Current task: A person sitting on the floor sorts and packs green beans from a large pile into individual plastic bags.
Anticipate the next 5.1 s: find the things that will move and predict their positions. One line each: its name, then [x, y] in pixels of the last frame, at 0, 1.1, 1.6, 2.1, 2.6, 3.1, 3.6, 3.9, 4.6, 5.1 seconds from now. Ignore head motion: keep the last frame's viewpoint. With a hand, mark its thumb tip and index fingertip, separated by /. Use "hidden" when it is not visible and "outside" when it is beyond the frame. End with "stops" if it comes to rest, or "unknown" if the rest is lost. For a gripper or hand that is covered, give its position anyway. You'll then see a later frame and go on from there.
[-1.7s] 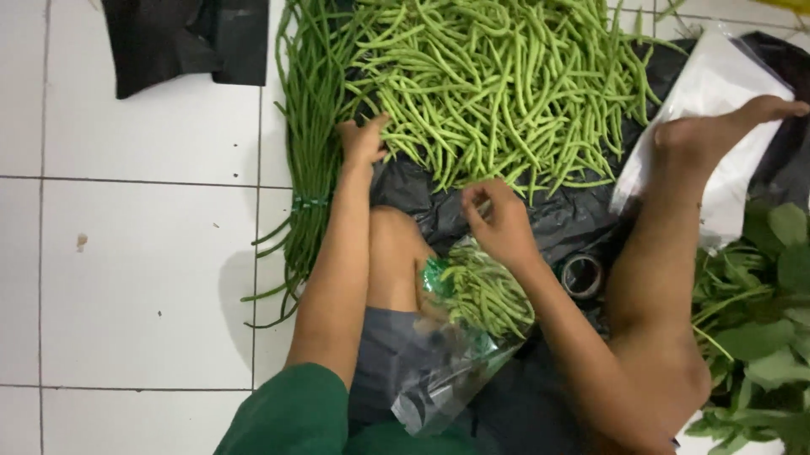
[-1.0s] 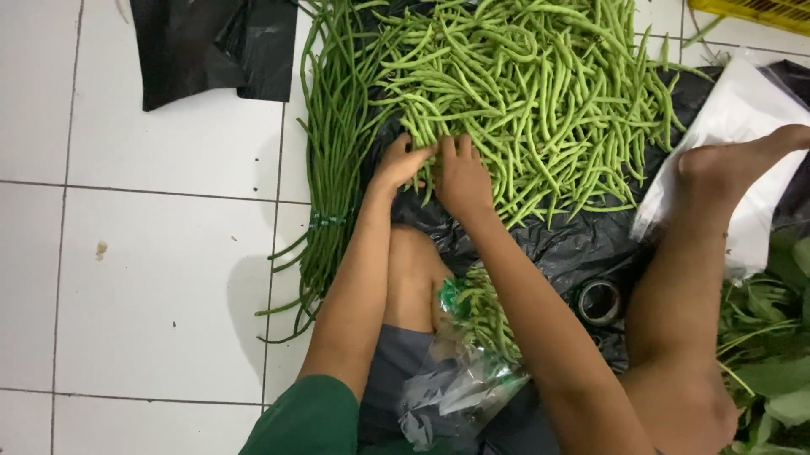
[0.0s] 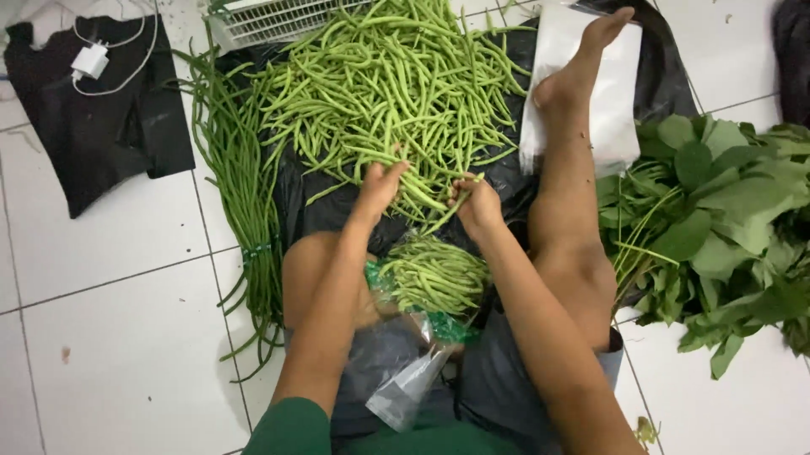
handful of green beans: [415, 187] [406, 188] [402, 185] [408, 182] [403, 179] [409, 179] [370, 143] [426, 164] [395, 174] [388, 163]
left hand: [405, 168]/[400, 163] [400, 152]/[408, 161] [392, 140]/[397, 168] [403, 132]/[406, 164] [391, 133]/[402, 142] [396, 140]/[409, 152] [371, 112]/[380, 150] [444, 164]/[437, 178] [398, 140]/[400, 160] [396, 167]/[387, 174]
right hand: [464, 184]/[459, 173] [421, 221]/[413, 211] [432, 204]/[415, 203] [423, 195]/[413, 209] [423, 198]/[414, 209] [425, 195]/[424, 214] [448, 183]/[440, 193] [443, 183]/[430, 198] [424, 198]/[424, 218] [441, 208]/[422, 186]

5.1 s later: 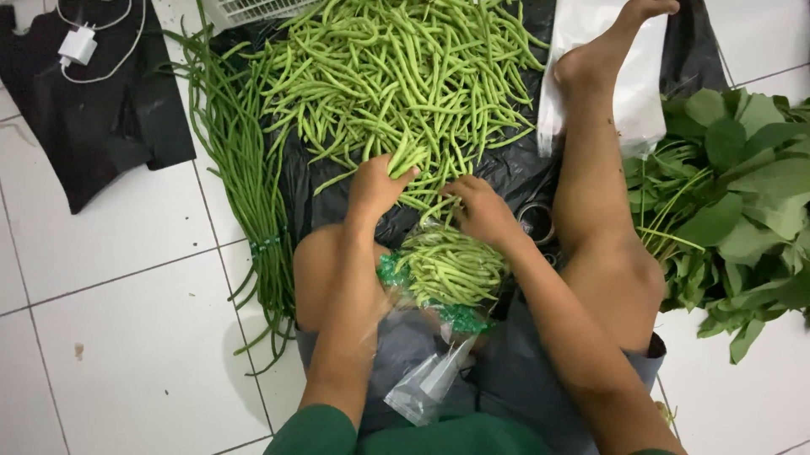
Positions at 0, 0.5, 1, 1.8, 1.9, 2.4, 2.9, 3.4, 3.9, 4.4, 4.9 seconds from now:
handful of green beans: [404, 164] [406, 192] [411, 196] [405, 183] [398, 183] [408, 199] [443, 199] [422, 193] [428, 197] [423, 195] [419, 209]
left hand: [412, 169]/[403, 176] [387, 198]/[386, 167] [393, 203]/[389, 197] [422, 185]/[420, 205] [419, 183]/[422, 199] [418, 184]/[429, 174] [462, 214]/[459, 214] [447, 191]/[446, 204] [449, 191]/[436, 178] [436, 183]/[428, 181] [407, 177]/[410, 187]
right hand: [461, 211]/[441, 189] [462, 211]/[434, 187] [450, 213]/[450, 187] [509, 171]/[502, 177] [540, 161]/[524, 175] [508, 161]/[506, 154] [470, 184]/[465, 167] [546, 156]/[526, 161] [456, 199]/[443, 187] [454, 225]/[445, 171] [449, 206]/[442, 212]

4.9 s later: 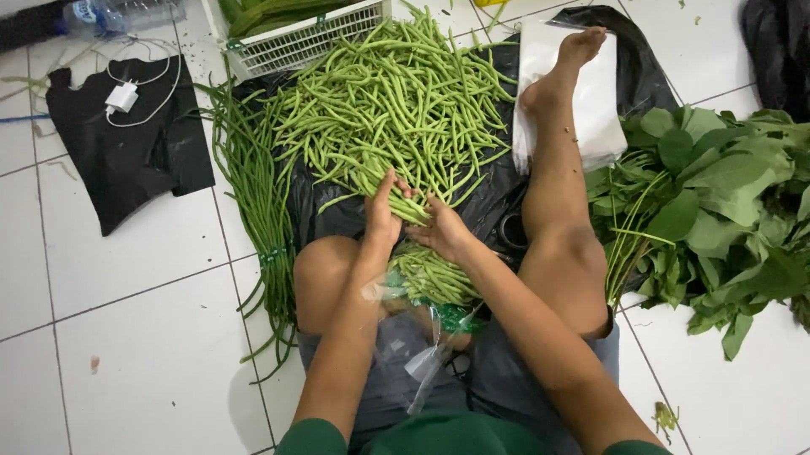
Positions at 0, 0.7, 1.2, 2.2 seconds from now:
left hand: [390, 174]/[394, 184] [424, 187]/[415, 197] [427, 196]/[413, 211] [426, 179]/[419, 175]
right hand: [426, 194]/[424, 208] [428, 171]/[427, 145] [460, 156]/[457, 151] [429, 184]/[429, 182]

